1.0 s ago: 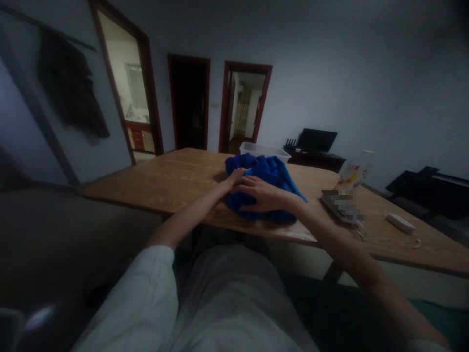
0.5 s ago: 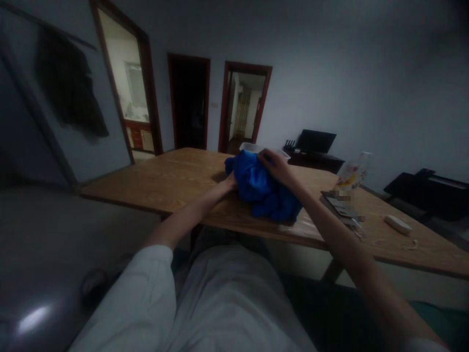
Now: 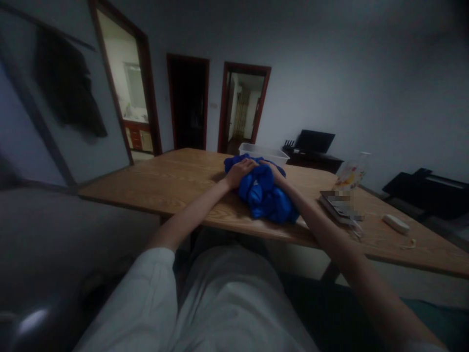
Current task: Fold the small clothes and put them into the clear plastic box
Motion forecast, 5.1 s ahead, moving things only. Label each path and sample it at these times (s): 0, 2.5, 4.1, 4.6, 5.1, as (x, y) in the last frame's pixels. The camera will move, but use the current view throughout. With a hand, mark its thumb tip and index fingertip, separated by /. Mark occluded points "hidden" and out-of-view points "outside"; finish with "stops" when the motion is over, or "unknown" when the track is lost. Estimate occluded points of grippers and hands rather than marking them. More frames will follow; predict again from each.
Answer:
left hand: (252, 172)/(259, 168) (255, 174)/(265, 166) (249, 172)/(256, 170) (237, 157)/(242, 153) (256, 166)/(256, 167)

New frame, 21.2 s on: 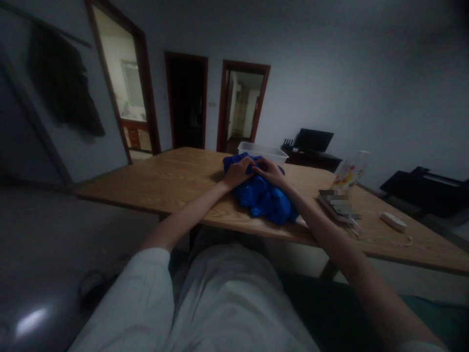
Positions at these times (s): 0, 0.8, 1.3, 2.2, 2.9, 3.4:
right hand: (253, 169)/(254, 166) (258, 167)/(258, 163) (255, 167)/(254, 164) (262, 164)/(260, 163) (254, 170)/(253, 164) (255, 169)/(254, 165)

